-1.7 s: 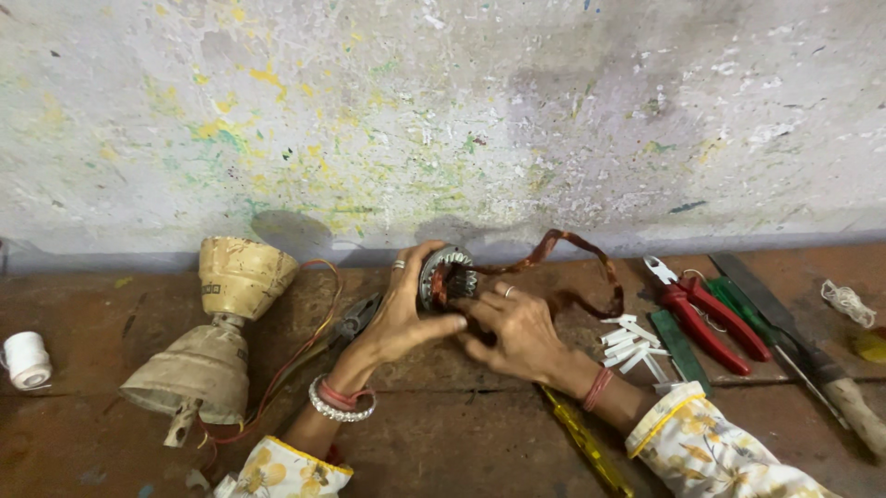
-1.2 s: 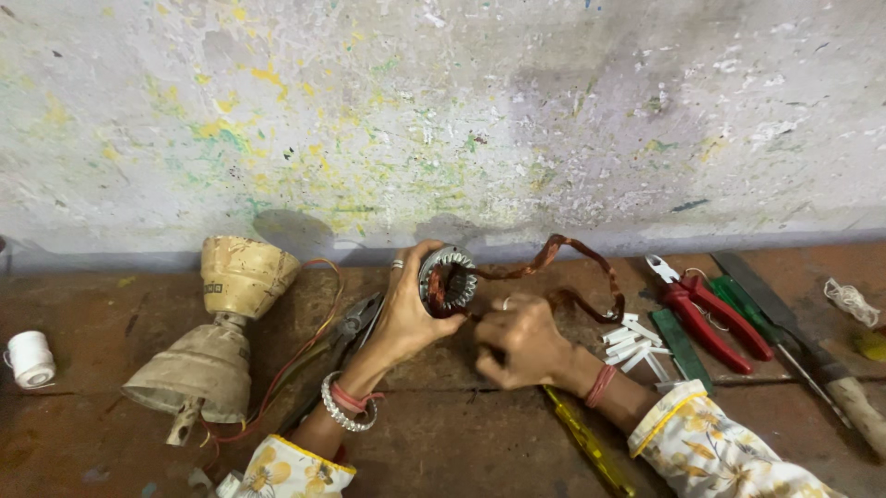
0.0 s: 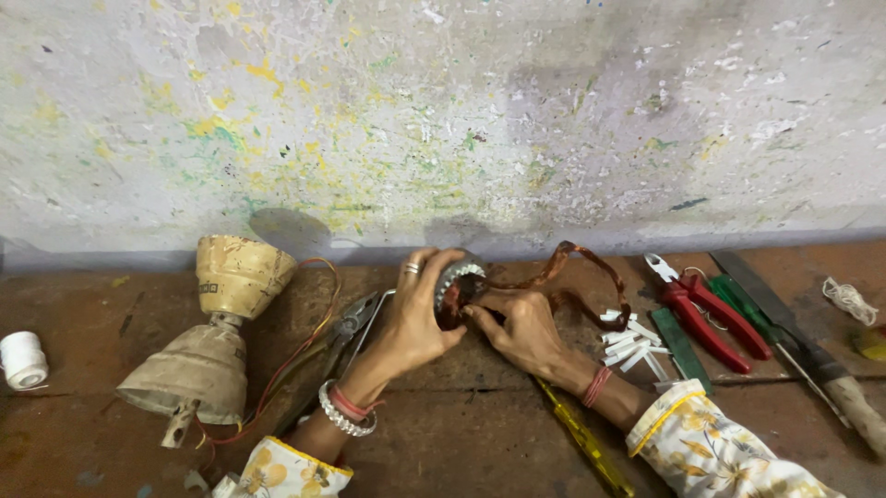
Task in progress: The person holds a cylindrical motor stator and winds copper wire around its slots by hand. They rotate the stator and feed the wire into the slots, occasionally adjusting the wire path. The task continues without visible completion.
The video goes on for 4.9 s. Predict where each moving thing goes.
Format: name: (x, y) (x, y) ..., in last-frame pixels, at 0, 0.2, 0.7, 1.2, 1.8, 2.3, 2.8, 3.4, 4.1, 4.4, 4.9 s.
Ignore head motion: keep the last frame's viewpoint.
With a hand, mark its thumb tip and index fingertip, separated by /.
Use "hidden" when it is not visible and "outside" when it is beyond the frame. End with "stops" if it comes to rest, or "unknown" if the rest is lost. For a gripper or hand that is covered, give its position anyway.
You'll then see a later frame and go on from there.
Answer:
grey cylindrical motor stator: (458, 290) (464, 294) (452, 287) (457, 291) (457, 287) (455, 290) (454, 288) (441, 282) (421, 279) stops
loose copper wire coil: (568, 279) (570, 277) (559, 274) (569, 278) (585, 284) (579, 292) (586, 289) (550, 277) (534, 262) (559, 269) (471, 270)
left hand: (466, 331)/(459, 255) (467, 330)/(467, 260) (452, 318)/(451, 254) (467, 325)/(455, 255) (471, 325)/(446, 248) (475, 320)/(447, 265) (464, 314)/(441, 267) (441, 295)/(417, 258) (429, 278)/(405, 254) (428, 277)/(408, 259) (430, 276)/(412, 261)
right hand: (481, 310)/(474, 299) (485, 311)/(479, 296) (481, 309)/(477, 302) (483, 311)/(484, 305) (494, 307)/(502, 272) (481, 315)/(490, 307) (508, 298)/(521, 317) (555, 254)/(562, 274) (529, 262)/(548, 216) (466, 306)/(455, 225) (473, 291)/(468, 273)

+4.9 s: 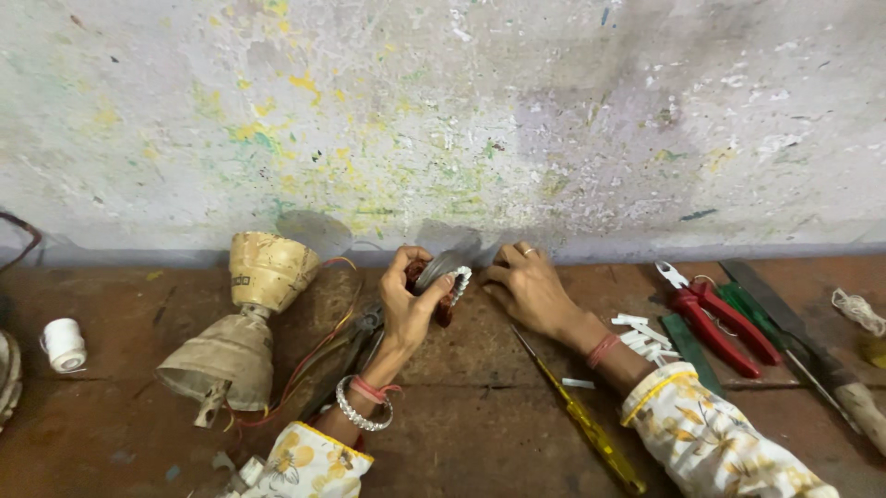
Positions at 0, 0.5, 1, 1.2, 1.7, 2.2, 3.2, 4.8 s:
grey cylindrical motor stator: (444, 278) (446, 279) (448, 276) (446, 278) (443, 278) (425, 307) stops
loose copper wire coil: (487, 273) (484, 275) (507, 275) (506, 274) (506, 259) (556, 222) (503, 287) (451, 355)
left hand: (449, 276)/(432, 261) (448, 275)/(431, 262) (445, 277)/(432, 262) (445, 278)/(432, 263) (442, 280)/(428, 264) (469, 297)/(443, 252) (427, 263)/(431, 249) (364, 335)/(385, 328)
right hand: (489, 292)/(484, 275) (493, 294)/(497, 286) (483, 296)/(480, 299) (475, 294)/(471, 299) (534, 247)/(524, 245) (659, 149)/(648, 151) (565, 237)/(563, 238) (568, 226)/(536, 258)

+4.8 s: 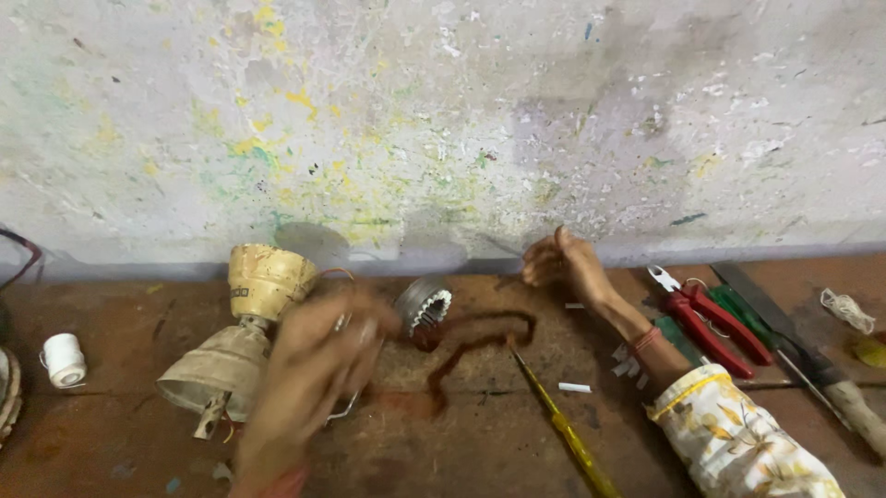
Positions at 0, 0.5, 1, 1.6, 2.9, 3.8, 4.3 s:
grey cylindrical motor stator: (425, 306) (425, 306) (425, 306) (469, 284) (471, 275) (478, 278) (481, 278)
left hand: (366, 333)/(386, 327) (328, 491)/(336, 474) outside/(401, 455) (477, 280)/(450, 250) (465, 272)/(459, 262) (473, 277)/(469, 256) (474, 274)/(474, 254)
right hand: (562, 231)/(532, 262) (526, 261)/(521, 281) (512, 274)/(512, 281) (499, 320)/(509, 307) (494, 320)/(483, 307) stops

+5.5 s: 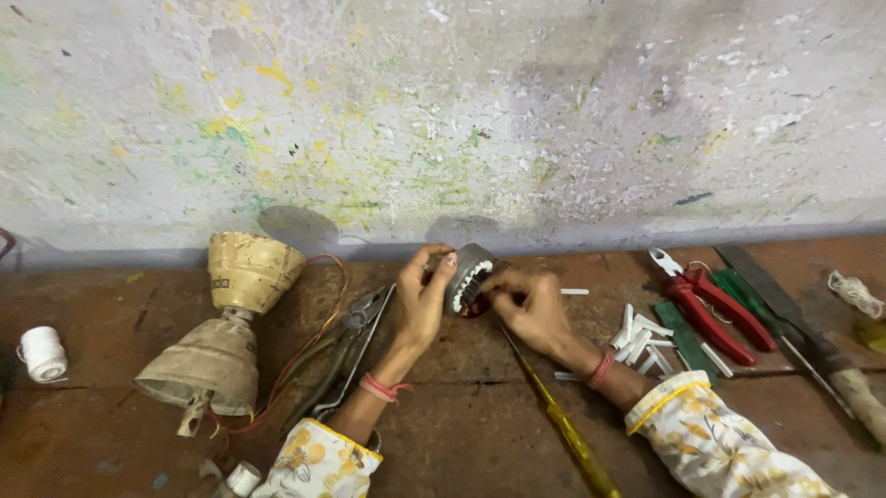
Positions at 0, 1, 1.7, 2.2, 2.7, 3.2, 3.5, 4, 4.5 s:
left hand: (451, 260)/(454, 254) (467, 269)/(454, 242) (462, 266)/(455, 245) (462, 263)/(461, 250) (461, 269)/(457, 250) (455, 266)/(454, 253) (453, 269)/(459, 258) (458, 273)/(459, 247) (460, 256)/(459, 246)
right hand: (503, 293)/(486, 288) (497, 282)/(504, 265) (525, 277)/(514, 256) (502, 289)/(498, 264) (501, 279)/(503, 268) (513, 286)/(497, 274) (522, 285)/(517, 259) (488, 283)/(492, 266) (489, 289)/(494, 279)

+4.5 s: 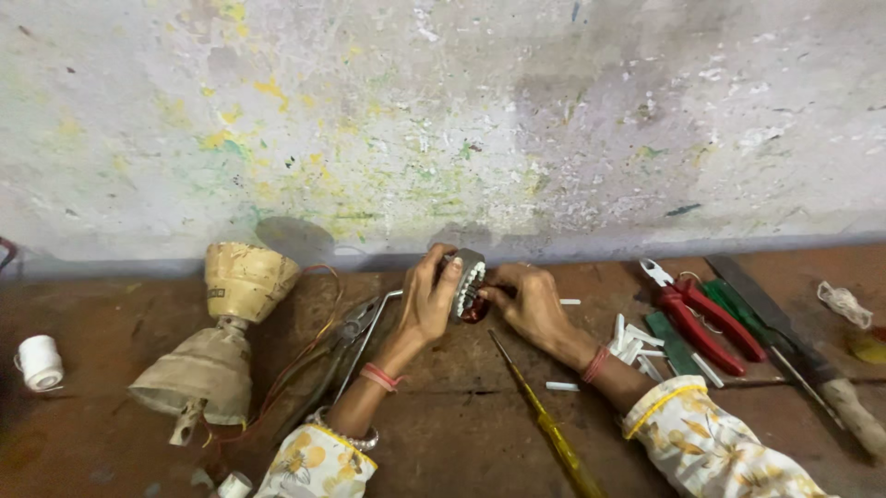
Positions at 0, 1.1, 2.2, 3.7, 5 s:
left hand: (456, 260)/(455, 250) (474, 292)/(454, 262) (469, 286)/(452, 265) (457, 283)/(457, 270) (453, 274)/(452, 245)
right hand: (486, 292)/(490, 283) (489, 293)/(495, 285) (484, 296)/(494, 285) (497, 279)/(498, 281) (491, 286)/(491, 263)

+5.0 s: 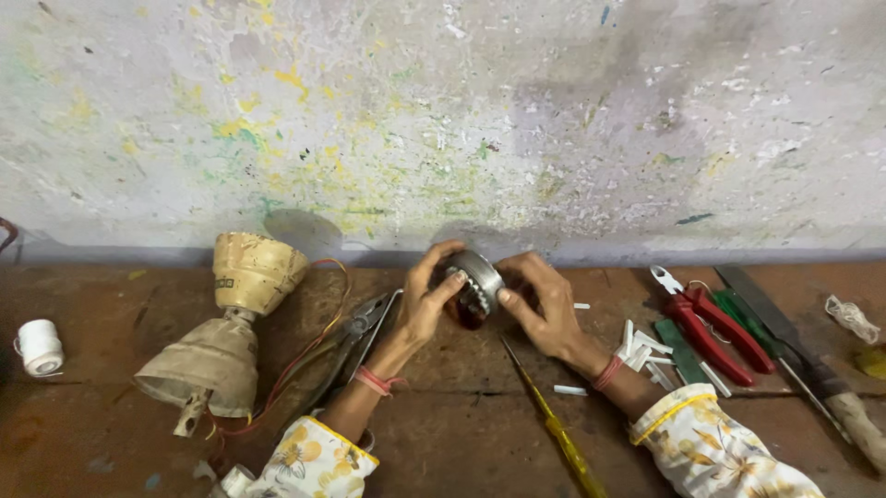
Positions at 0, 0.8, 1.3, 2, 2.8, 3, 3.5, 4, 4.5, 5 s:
left hand: (465, 277)/(464, 248) (478, 295)/(470, 283) (473, 274)/(452, 300) (470, 272)/(456, 265) (470, 273)/(461, 277) (461, 276)/(462, 275) (467, 281)/(455, 261) (470, 284)/(464, 265) (466, 293)/(455, 265) (472, 312)/(461, 263)
right hand: (503, 290)/(503, 268) (535, 276)/(526, 267) (508, 286)/(503, 276) (499, 295)/(501, 283) (501, 295)/(507, 287) (513, 295)/(508, 291) (479, 336)/(488, 322) (482, 320)/(483, 315) (482, 332)/(485, 325) (508, 303)/(501, 300)

